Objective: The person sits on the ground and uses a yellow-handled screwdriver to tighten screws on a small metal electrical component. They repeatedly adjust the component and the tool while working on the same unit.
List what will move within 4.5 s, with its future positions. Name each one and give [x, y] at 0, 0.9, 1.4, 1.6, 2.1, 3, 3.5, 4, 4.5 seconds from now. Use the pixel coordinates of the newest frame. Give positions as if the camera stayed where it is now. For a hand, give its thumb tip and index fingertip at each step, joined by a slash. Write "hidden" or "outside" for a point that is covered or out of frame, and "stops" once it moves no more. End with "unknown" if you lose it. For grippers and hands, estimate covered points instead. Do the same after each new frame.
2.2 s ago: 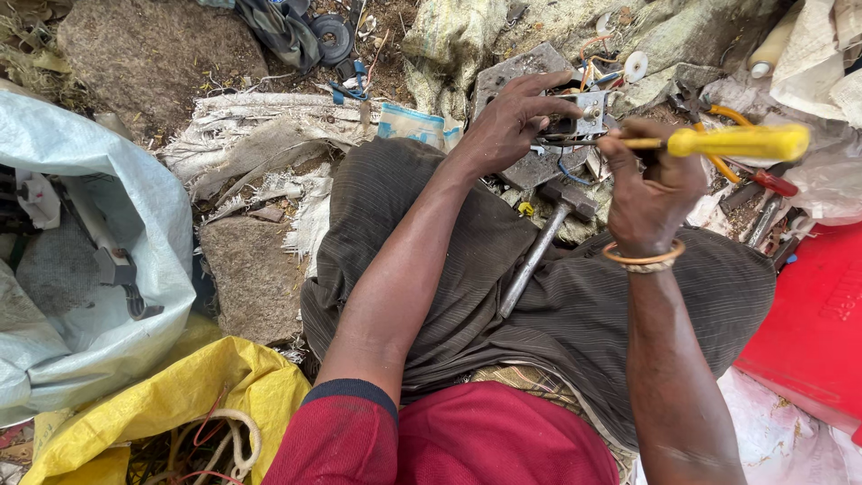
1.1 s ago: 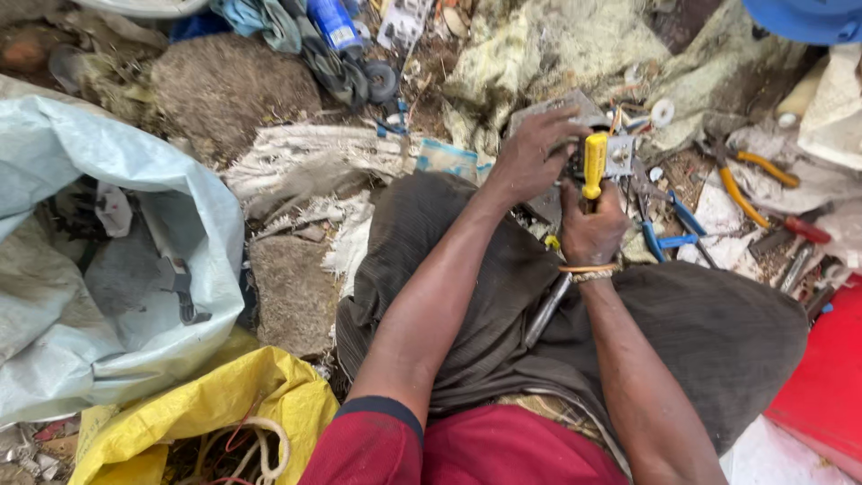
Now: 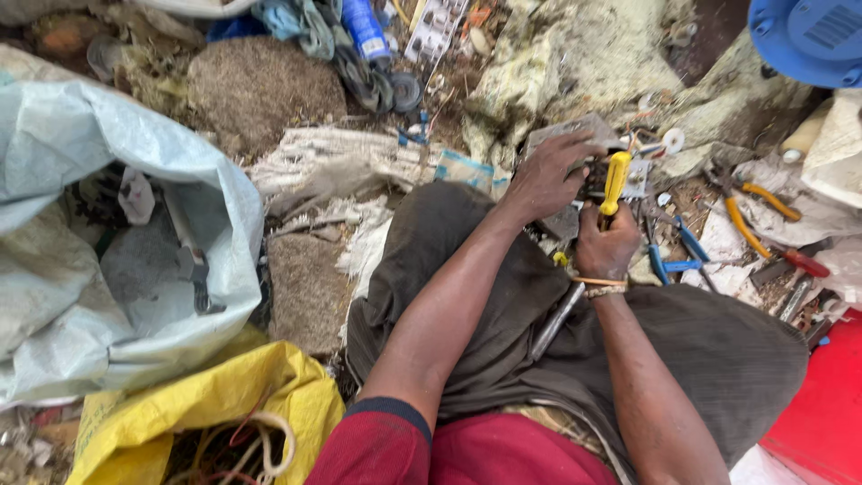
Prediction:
yellow-handled screwdriver: [612, 197] [618, 195] [616, 195] [618, 195] [617, 195] [616, 195] [617, 196] [711, 215] [669, 231]
left hand: [579, 175]/[600, 151] [581, 171]/[602, 149] [582, 170]/[602, 148] [582, 170]/[601, 148] [581, 169]/[603, 149] [578, 170]/[600, 148] [579, 172]/[600, 149] [591, 167]/[610, 145] [537, 90]/[534, 75]
right hand: [586, 202]/[595, 210] [586, 200]/[594, 207] [585, 200]/[592, 207] [585, 201]/[594, 215] [586, 200]/[594, 209] [583, 200]/[594, 213] [586, 203]/[597, 215] [659, 192]/[667, 191] [634, 246]/[629, 236]

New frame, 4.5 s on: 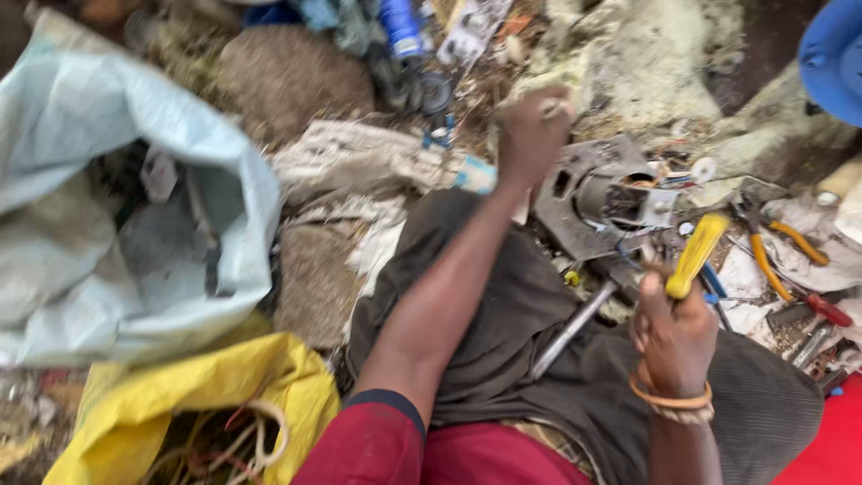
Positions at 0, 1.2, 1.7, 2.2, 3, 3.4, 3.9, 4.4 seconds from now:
yellow-handled screwdriver: [687, 269] [597, 296] [586, 285] [599, 292] outside [858, 334] [829, 315] [782, 261]
dirty whitish scrap of sacking: [555, 105] [605, 132] hidden hidden hidden hidden hidden hidden
left hand: [568, 109]/[566, 93] [552, 157]/[546, 153] outside [590, 168]/[592, 136] [615, 252]/[621, 156] [617, 241]/[620, 177] [602, 211]/[620, 191] [575, 133]/[579, 125]
right hand: [649, 280]/[645, 269] [582, 304]/[578, 297] [568, 287]/[573, 298] [586, 293]/[583, 298] outside/[848, 331] [861, 343]/outside [819, 317]/outside [776, 260]/outside

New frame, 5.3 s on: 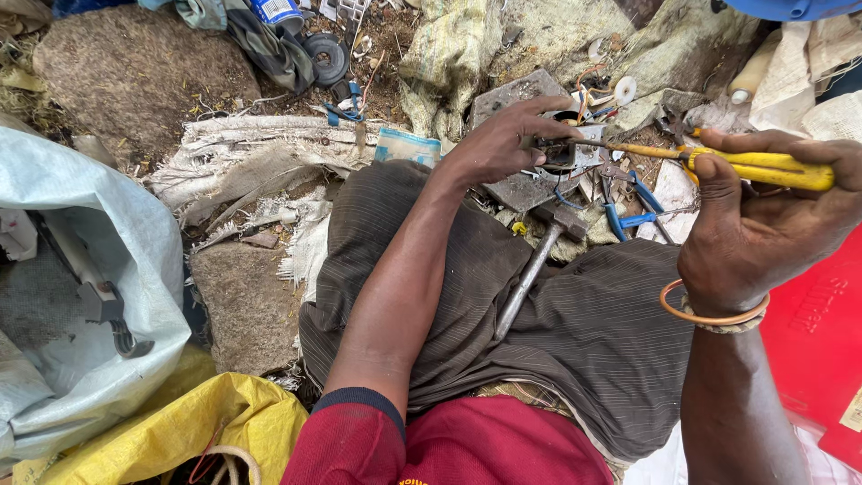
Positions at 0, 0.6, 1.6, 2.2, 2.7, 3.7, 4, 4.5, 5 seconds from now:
yellow-handled screwdriver: [700, 159] [695, 161] [706, 165] [681, 170] [675, 160] [689, 148] [690, 144] [694, 153] [701, 118]
left hand: [536, 160]/[576, 138] [540, 163]/[574, 140] [560, 176]/[585, 143] [561, 179]/[586, 129] [566, 176]/[589, 135] [560, 172]/[588, 134] stops
right hand: [706, 165]/[788, 161] [693, 168]/[771, 156] [720, 187]/[722, 157] [676, 192]/[672, 166] [696, 177]/[685, 146] [702, 164]/[705, 148] [708, 163]/[711, 140] [699, 175]/[700, 158] [718, 131]/[737, 112]

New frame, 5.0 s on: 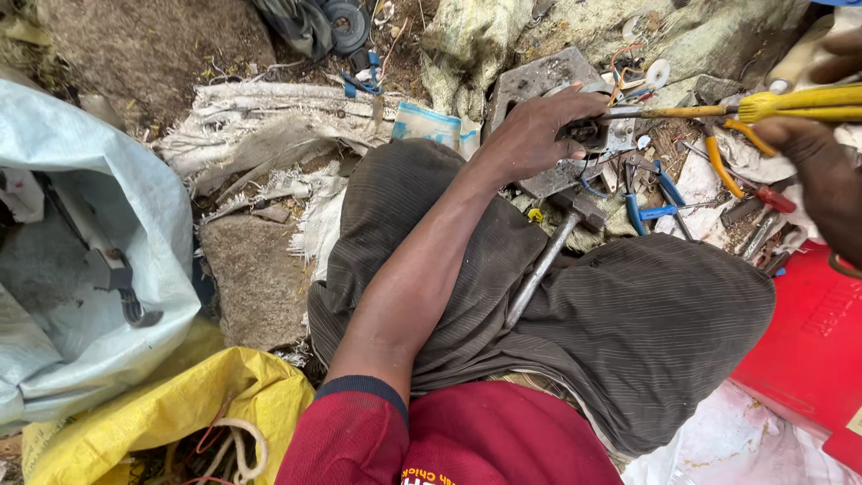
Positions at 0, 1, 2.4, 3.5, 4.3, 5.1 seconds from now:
yellow-handled screwdriver: [748, 108] [742, 140] [749, 125] [784, 268] [708, 245] [741, 251]
small metal motor with mounting plate: [566, 120] [568, 121] [573, 120] [571, 123] [594, 133] [588, 137]
left hand: [582, 154]/[609, 109] [581, 157]/[602, 123] [575, 156]/[591, 102] [555, 133]/[574, 127] [544, 147]/[539, 134] [561, 134]/[563, 122]
right hand: [766, 123]/[789, 103] [775, 175]/[815, 129] [665, 112]/[697, 95] [709, 228]/[733, 226] [646, 238]/[667, 221] [722, 250]/[758, 236]

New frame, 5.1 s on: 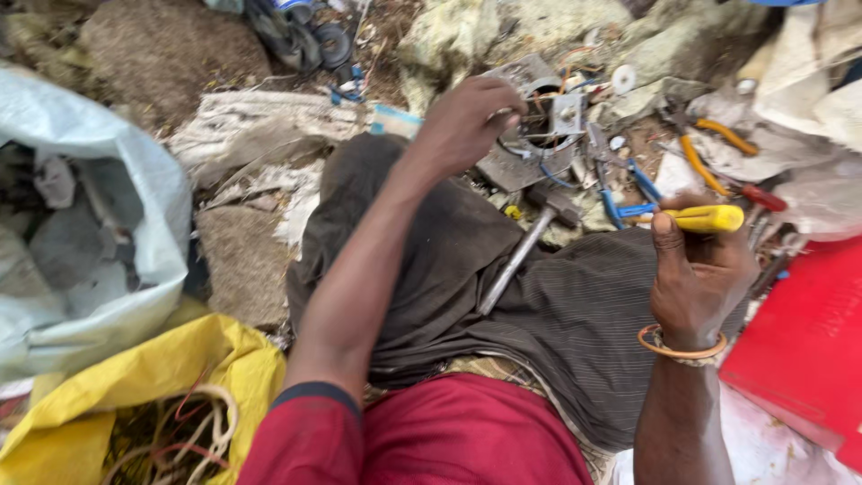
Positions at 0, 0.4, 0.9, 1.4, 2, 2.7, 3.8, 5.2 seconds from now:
yellow-handled screwdriver: [684, 217] [669, 136] [660, 117] [663, 117] [652, 133] [656, 129] [652, 155] [655, 112]
left hand: [512, 121]/[515, 111] [541, 126]/[549, 126] [548, 128]/[556, 131] [539, 150]/[566, 124] [543, 148]/[565, 103] [540, 148]/[553, 137] [538, 147]/[556, 99] [543, 144]/[556, 91]
right hand: [666, 217]/[698, 201] [664, 143]/[769, 117] [652, 142]/[742, 95] [667, 140]/[737, 98] [695, 135]/[730, 115] [790, 131]/[723, 120] [786, 181]/[719, 161] [604, 118]/[627, 103]

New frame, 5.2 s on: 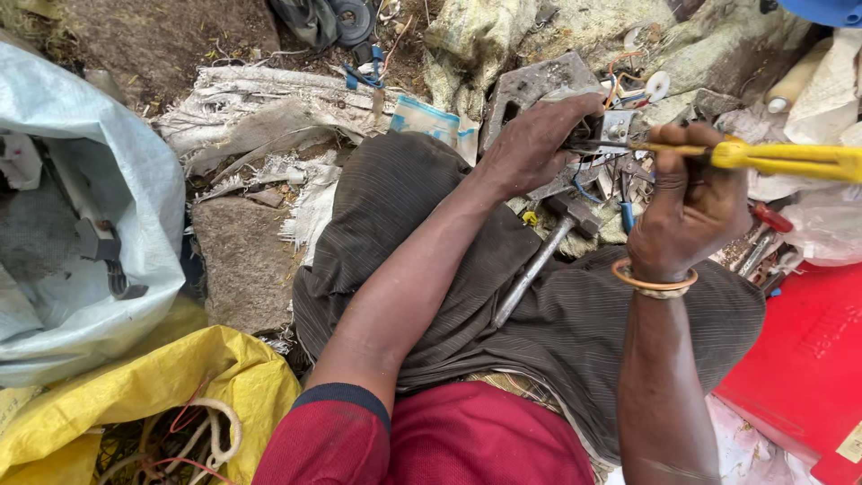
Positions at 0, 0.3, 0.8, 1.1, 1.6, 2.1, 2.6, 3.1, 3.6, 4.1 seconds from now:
yellow-handled screwdriver: [727, 154] [730, 149] [730, 157] [737, 159] [745, 145] [732, 148] [775, 280] [705, 269] [709, 266] [646, 250]
left hand: [574, 155]/[600, 104] [573, 156]/[601, 103] [574, 160]/[602, 104] [574, 159]/[601, 107] [573, 160]/[598, 106] [577, 161]/[600, 101] [549, 137]/[567, 142] [550, 130]/[560, 128] [125, 206]/[94, 198] [588, 161]/[595, 102]
right hand: [670, 152]/[696, 138] [659, 144]/[686, 133] [651, 139]/[682, 128] [652, 132]/[689, 119] [665, 140]/[707, 108] [643, 134]/[673, 115] [693, 243]/[710, 240] [645, 252]/[664, 242] [649, 245]/[668, 237] [669, 253]/[658, 237]

